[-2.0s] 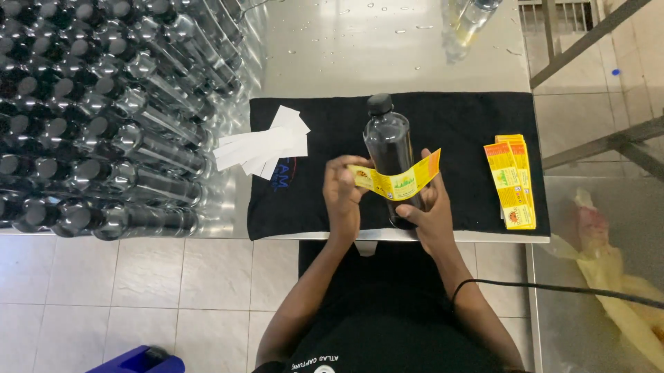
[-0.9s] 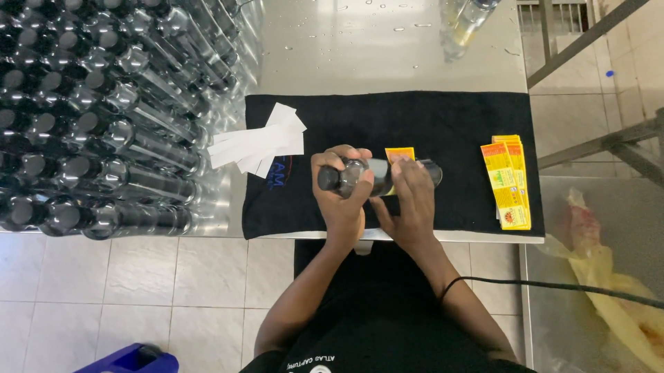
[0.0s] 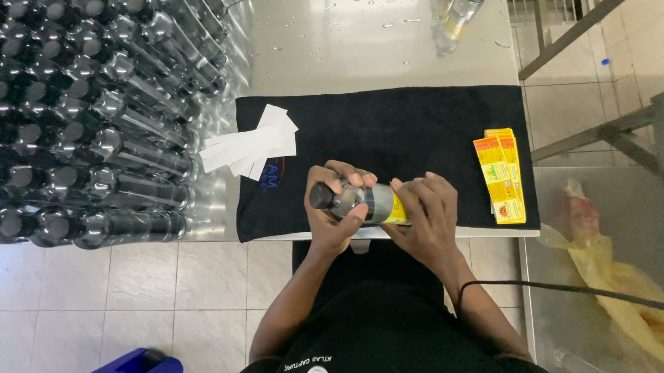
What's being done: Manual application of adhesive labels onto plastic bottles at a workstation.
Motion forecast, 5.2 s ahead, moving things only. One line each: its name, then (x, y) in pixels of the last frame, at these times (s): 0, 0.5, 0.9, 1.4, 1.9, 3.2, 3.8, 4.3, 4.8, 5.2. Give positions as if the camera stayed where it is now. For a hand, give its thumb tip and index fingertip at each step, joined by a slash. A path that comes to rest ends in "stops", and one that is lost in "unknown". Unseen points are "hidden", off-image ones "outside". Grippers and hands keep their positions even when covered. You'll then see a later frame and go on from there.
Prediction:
clear plastic bottle with black cap: (376, 203) (360, 211) (347, 222) (357, 186) (352, 195) (366, 195) (517, 31) outside outside outside
yellow adhesive label: (395, 206) (386, 216) (365, 237) (369, 206) (365, 212) (375, 213) (494, 55) outside stops
left hand: (370, 204)/(338, 193) (347, 216)/(320, 196) (319, 216)/(311, 174) (366, 214)/(359, 181) (367, 220)/(376, 179) (354, 244)/(397, 204) (291, 223)/(293, 206) (273, 232)/(275, 219) (290, 226)/(292, 213) (212, 216)/(216, 204)
right hand: (380, 213)/(393, 186) (381, 254)/(403, 193) (391, 278)/(361, 252) (363, 243)/(367, 226) (381, 239)/(362, 232) (389, 254)/(364, 232) (471, 82)/(494, 50) (477, 10)/outside (484, 26)/outside (488, 183)/(503, 156)

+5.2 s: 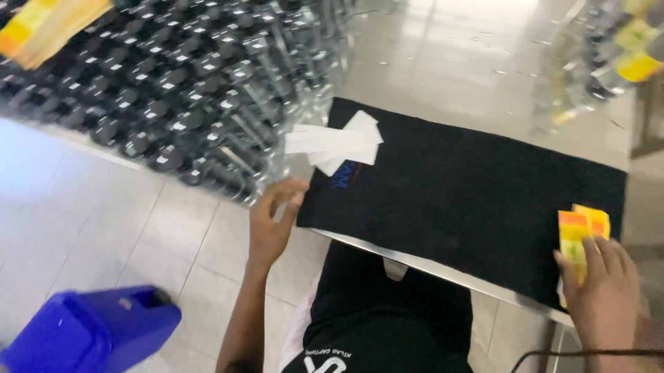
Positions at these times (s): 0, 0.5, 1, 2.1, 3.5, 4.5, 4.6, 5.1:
yellow adhesive label: (573, 243) (570, 238) (578, 242) (540, 257) (479, 235) (442, 219) (445, 226) (482, 239)
white backing paper strip: hidden hidden hidden hidden hidden (437, 224) (437, 232) (442, 247)
left hand: (297, 194)/(302, 185) (66, 46)/(47, 25) (302, 17)/outside (476, 147)/(474, 139) (465, 227)/(468, 225) (430, 194)/(432, 194) (441, 197)/(444, 195) (442, 232)/(442, 218)
right hand: (561, 259)/(588, 238) (567, 262)/(576, 253) (603, 259)/(601, 249) (554, 275)/(562, 267) (467, 232)/(478, 219) (458, 267)/(463, 264) (468, 272)/(470, 261) (520, 253)/(508, 250)

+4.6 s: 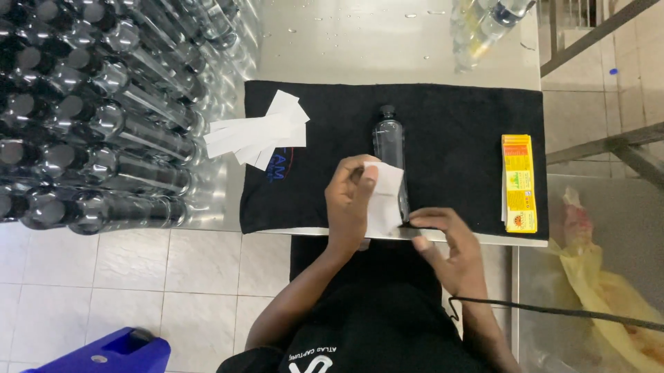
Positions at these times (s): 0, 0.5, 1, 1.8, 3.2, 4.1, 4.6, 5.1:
yellow adhesive label: (385, 197) (421, 202) (410, 201) (465, 163) (399, 174) (397, 159) stops
white backing paper strip: (383, 201) (389, 216) (400, 217) (260, 132) stops
left hand: (371, 171)/(375, 167) (380, 208)/(377, 193) (397, 224)/(411, 197) (222, 119)/(195, 109) (374, 169)/(373, 169) (374, 154)/(372, 158) stops
right hand: (418, 235)/(418, 223) (459, 206)/(449, 204) (407, 219)/(401, 217) (484, 199)/(480, 182) (424, 174)/(421, 181) (421, 155)/(417, 155) stops

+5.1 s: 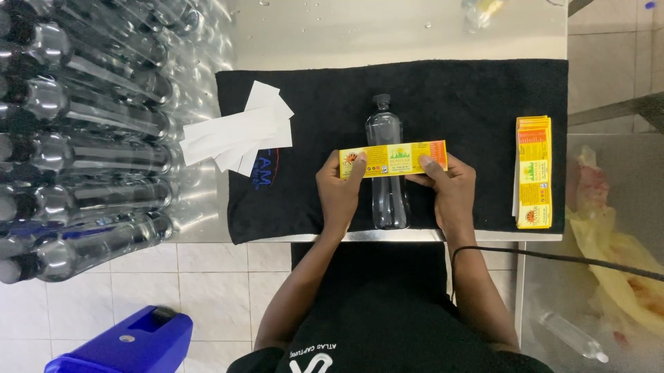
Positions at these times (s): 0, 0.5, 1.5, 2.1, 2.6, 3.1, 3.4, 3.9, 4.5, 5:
clear plastic bottle with black cap: (387, 163) (387, 163) (408, 169) (412, 186) (405, 186) (406, 187) (405, 185) (434, 159) (349, 205) (353, 226)
yellow adhesive label: (393, 160) (389, 163) (399, 209) (402, 226) (390, 222) (383, 220) (377, 213) (408, 181) (366, 231) (367, 250)
left hand: (369, 155)/(365, 165) (374, 156)/(365, 162) (375, 200)/(362, 172) (442, 215)/(430, 161) (436, 214)/(421, 164) (434, 215)/(421, 161) (428, 221)/(427, 162) (395, 226)/(378, 197) (372, 223)/(354, 178) (370, 253)/(368, 185)
right hand: (422, 156)/(417, 151) (404, 158)/(409, 161) (421, 166)/(420, 160) (410, 223)/(440, 190) (377, 205)/(425, 160) (382, 188)/(398, 162) (379, 188)/(388, 162) (372, 188)/(388, 166) (370, 228)/(398, 197) (364, 253)/(391, 211)

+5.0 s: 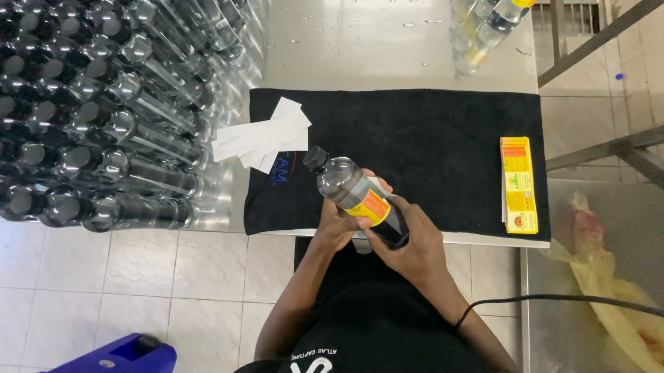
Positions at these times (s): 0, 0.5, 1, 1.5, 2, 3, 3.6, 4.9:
clear plastic bottle with black cap: (358, 198) (352, 205) (395, 174) (551, 102) (556, 2) (532, 12) stops
yellow adhesive label: (369, 208) (362, 216) (397, 185) (532, 112) (546, 15) (536, 9) stops
stack of yellow labels: (519, 185) (519, 185) (519, 185) (519, 185) (519, 185) (516, 172) (463, 165) (391, 157)
black towel: (396, 162) (396, 162) (396, 162) (396, 162) (396, 162) (385, 158) (390, 161) (350, 153)
left hand: (371, 226)/(372, 173) (375, 240)/(376, 190) (370, 220)/(404, 189) (347, 224)/(345, 194) (325, 226)/(327, 208) (408, 186)/(404, 162) (351, 181)/(348, 178) (365, 201)/(354, 151)
right hand: (366, 233)/(390, 195) (357, 247)/(380, 210) (403, 224)/(385, 207) (490, 133)/(504, 103) (512, 38)/(535, 20) (492, 180)/(540, 160) (445, 174)/(476, 153) (385, 177)/(408, 143)

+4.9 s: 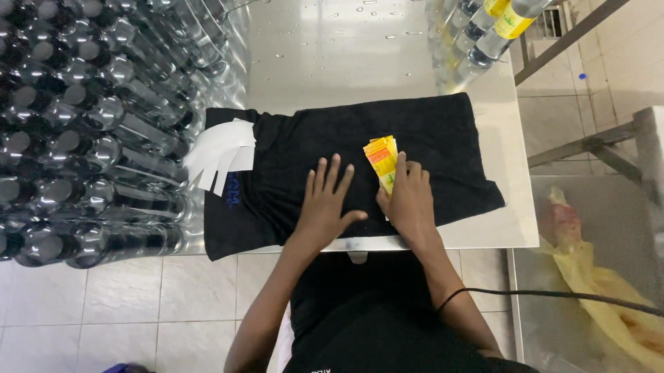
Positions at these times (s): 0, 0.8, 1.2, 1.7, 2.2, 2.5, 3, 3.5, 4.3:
stack of yellow labels: (387, 172) (396, 165) (429, 172) (438, 166) (434, 168) (437, 166) (428, 178) (442, 169) (429, 159)
black towel: (348, 171) (346, 172) (335, 177) (326, 178) (322, 178) (323, 179) (322, 183) (322, 184) (323, 178)
left hand: (362, 215)/(348, 167) (360, 236)/(345, 181) (340, 246)/(330, 181) (382, 208)/(375, 158) (410, 223)/(407, 173) (433, 218)/(422, 166) (375, 243)/(353, 187) (409, 190)/(407, 153) (379, 187)/(373, 151)
right hand: (382, 191)/(402, 156) (390, 181)/(404, 151) (425, 174)/(436, 147) (433, 175)/(446, 146) (426, 176)/(451, 142) (425, 173)/(451, 141) (407, 177)/(435, 152) (418, 166)/(447, 140) (410, 161)/(439, 138)

